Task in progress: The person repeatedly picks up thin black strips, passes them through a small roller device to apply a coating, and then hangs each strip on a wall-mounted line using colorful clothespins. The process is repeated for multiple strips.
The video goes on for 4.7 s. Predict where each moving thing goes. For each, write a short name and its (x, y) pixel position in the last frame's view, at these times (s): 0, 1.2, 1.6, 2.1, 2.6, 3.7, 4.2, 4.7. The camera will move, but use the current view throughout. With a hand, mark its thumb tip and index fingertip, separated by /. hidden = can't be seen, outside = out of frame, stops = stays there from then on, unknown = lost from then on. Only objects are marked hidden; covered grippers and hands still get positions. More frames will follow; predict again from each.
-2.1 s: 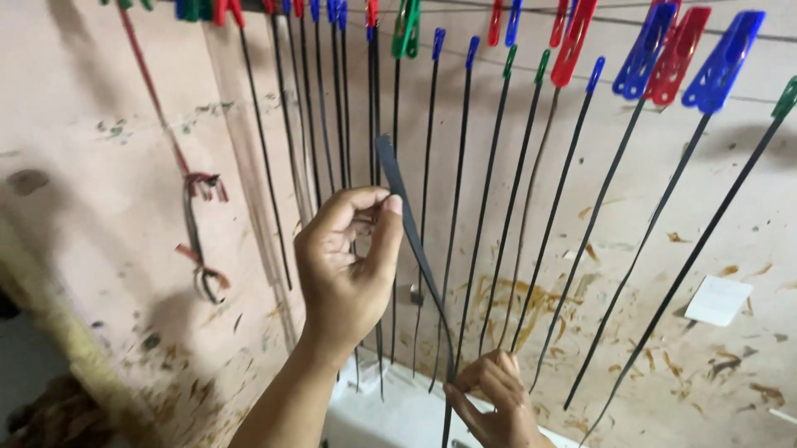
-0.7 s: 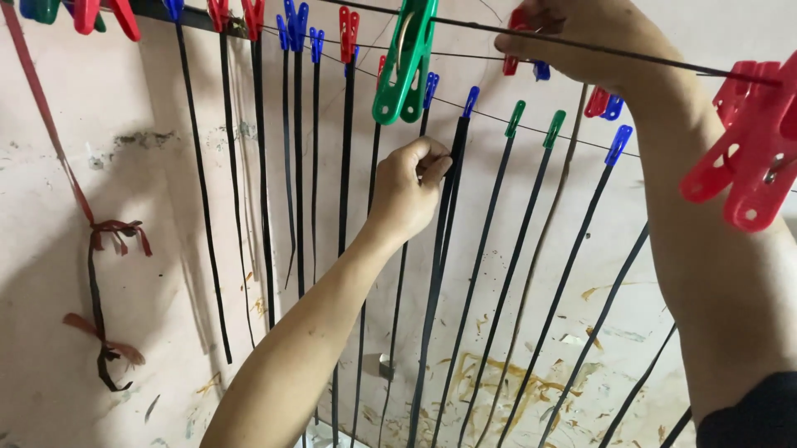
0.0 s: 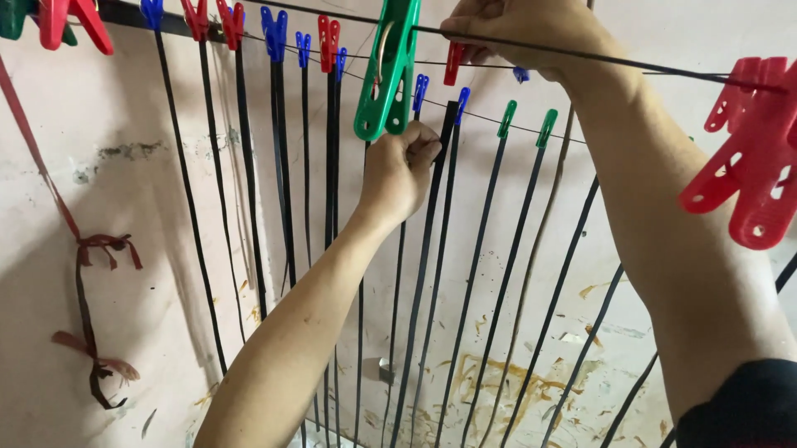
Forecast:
thin black strip: (421, 280) (417, 277) (384, 295) (378, 294) (412, 246) stops
red clothespin: (456, 57) (449, 66) hidden hidden hidden (398, 54) stops
red clothespin: hidden hidden hidden hidden hidden (745, 101) (773, 103) outside
left hand: (436, 145)/(439, 147) (423, 134)/(421, 116) (387, 168)/(397, 152) (373, 182)/(381, 158) (422, 178)/(420, 158) (652, 153)/(599, 132) (655, 199)/(643, 165) (611, 177)/(550, 134)
right hand: (447, 25)/(450, 34) (437, 34)/(443, 50) (419, 43)/(437, 58) (374, 44)/(400, 43) (525, 31)/(535, 19) outside (794, 88)/(783, 73) outside

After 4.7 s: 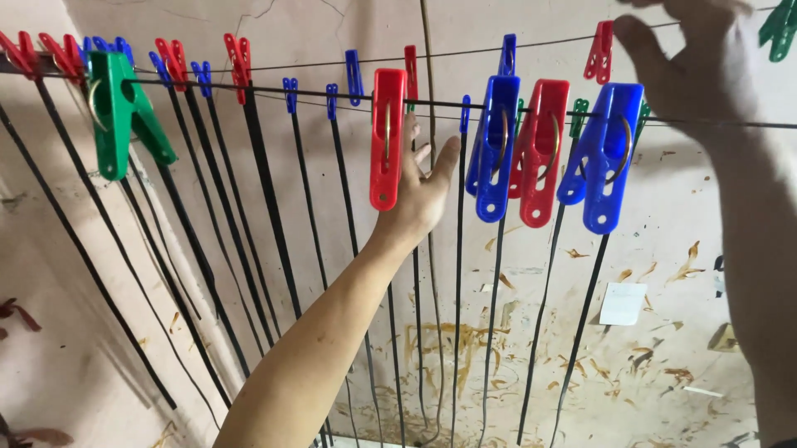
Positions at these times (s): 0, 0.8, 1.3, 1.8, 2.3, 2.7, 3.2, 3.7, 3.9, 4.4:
left hand: (455, 146)/(411, 114) outside outside outside outside outside outside outside outside outside
right hand: (611, 24)/(615, 11) (528, 390)/(517, 381) outside outside outside outside outside outside outside outside

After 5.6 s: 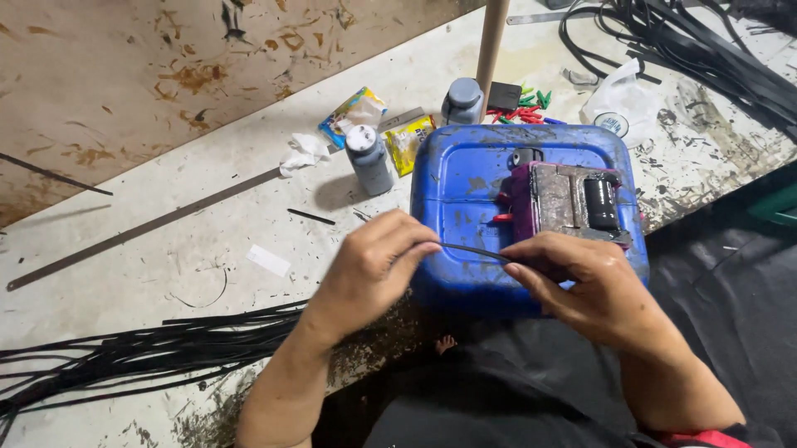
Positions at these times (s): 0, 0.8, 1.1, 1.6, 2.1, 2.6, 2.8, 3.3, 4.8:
thin black strip: (473, 250) (505, 233) (499, 219) (492, 207) (560, 193) (556, 193) (554, 194) (584, 201) (588, 202)
left hand: (436, 248)/(438, 242) (476, 227)/(471, 233) (470, 203)/(466, 213) (465, 187)/(459, 208) (531, 187)/(523, 187) (523, 193)/(529, 185) (521, 194)/(527, 187) (551, 201)/(556, 201) (563, 206)/(552, 211)
right hand: (510, 272)/(501, 259) (541, 237)/(525, 243) (547, 217)/(526, 226) (541, 202)/(521, 208) (598, 197)/(591, 196) (603, 198)/(589, 193) (605, 197)/(586, 196) (633, 205)/(619, 203) (627, 208)/(608, 202)

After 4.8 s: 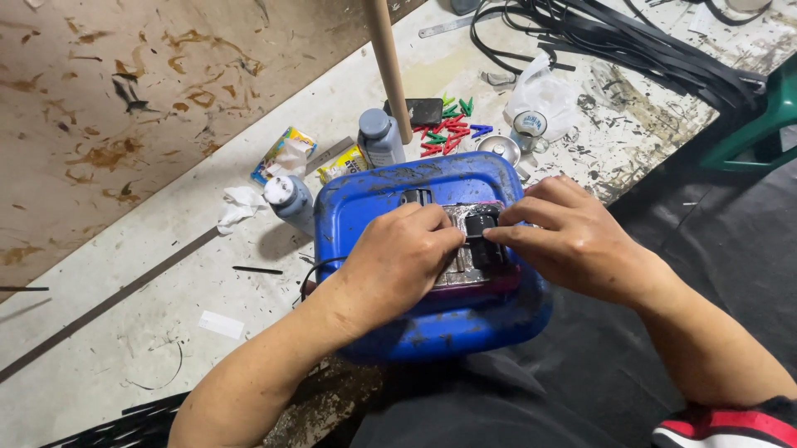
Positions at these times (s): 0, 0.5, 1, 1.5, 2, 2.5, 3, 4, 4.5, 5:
thin black strip: (473, 238) (475, 238) (478, 239) (482, 239) (492, 241) (494, 239) (500, 240) (493, 242) stops
left hand: (452, 244)/(443, 252) (445, 245)/(447, 253) (456, 246)/(444, 252) (457, 245)/(444, 250) (454, 246)/(443, 252) (458, 247)/(448, 251) (458, 246)/(447, 250) (461, 249)/(454, 251) stops
right hand: (509, 238)/(490, 235) (513, 241)/(494, 236) (518, 239)/(495, 236) (521, 240)/(505, 237) (538, 241)/(521, 238) (537, 239)/(525, 238) (551, 239)/(538, 236) (530, 243)/(523, 238) (516, 240)/(510, 239) (515, 240)/(513, 239)

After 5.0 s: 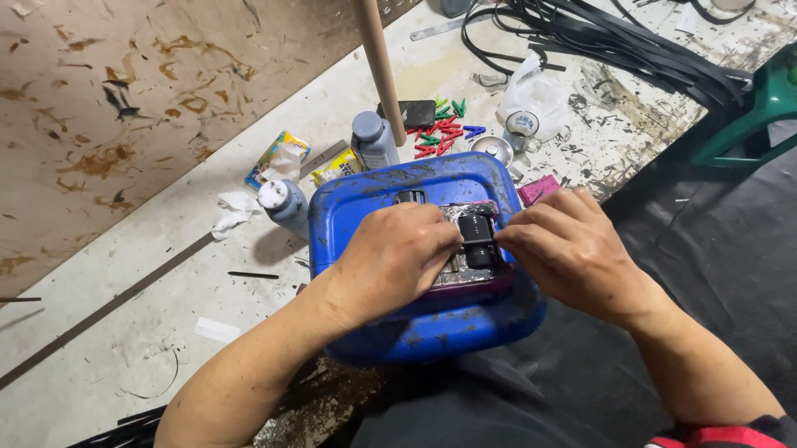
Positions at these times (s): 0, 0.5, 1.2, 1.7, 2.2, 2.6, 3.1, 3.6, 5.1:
thin black strip: (479, 241) (478, 242) (487, 241) (481, 241) (481, 240) (484, 241) (485, 240) (488, 239) (497, 242)
right hand: (506, 240)/(504, 240) (502, 238)/(502, 240) (521, 241)/(521, 239) (510, 240)/(510, 240) (505, 237)/(508, 239) (509, 242)/(512, 240) (510, 239)/(514, 239) (518, 237)/(521, 238) (540, 237)/(539, 239)

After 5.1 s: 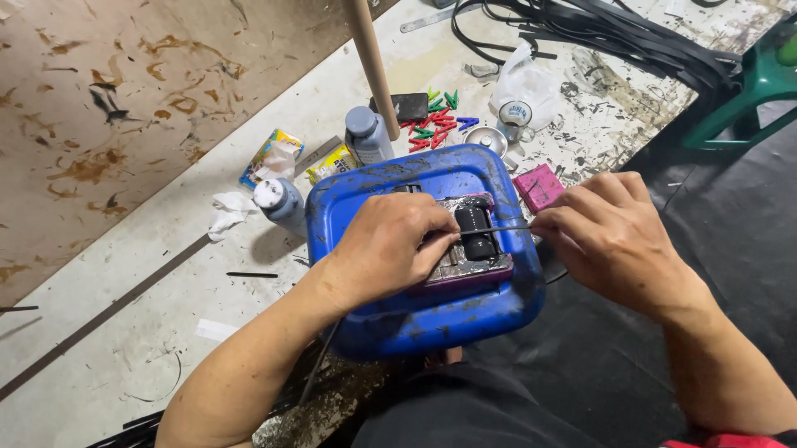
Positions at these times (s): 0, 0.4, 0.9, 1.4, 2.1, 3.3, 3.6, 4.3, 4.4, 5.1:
thin black strip: (493, 230) (477, 232) (474, 232) (474, 233) (494, 230) (498, 228) (511, 226) (548, 224) (554, 227) (542, 302)
left hand: (455, 238)/(451, 237) (458, 236)/(453, 235) (457, 238)/(453, 236) (456, 239)/(452, 237) (452, 239)/(449, 237) (463, 237)/(463, 236) (475, 233)/(471, 236) (509, 228)/(506, 227) (519, 228)/(515, 221) (530, 304)/(520, 315)
right hand: (536, 224)/(535, 225) (507, 217)/(507, 228) (497, 223)/(502, 227) (496, 222)/(502, 229) (528, 222)/(531, 224) (535, 213)/(539, 223) (557, 208)/(557, 221) (587, 218)/(595, 226) (593, 223)/(602, 231) (550, 302)/(575, 314)

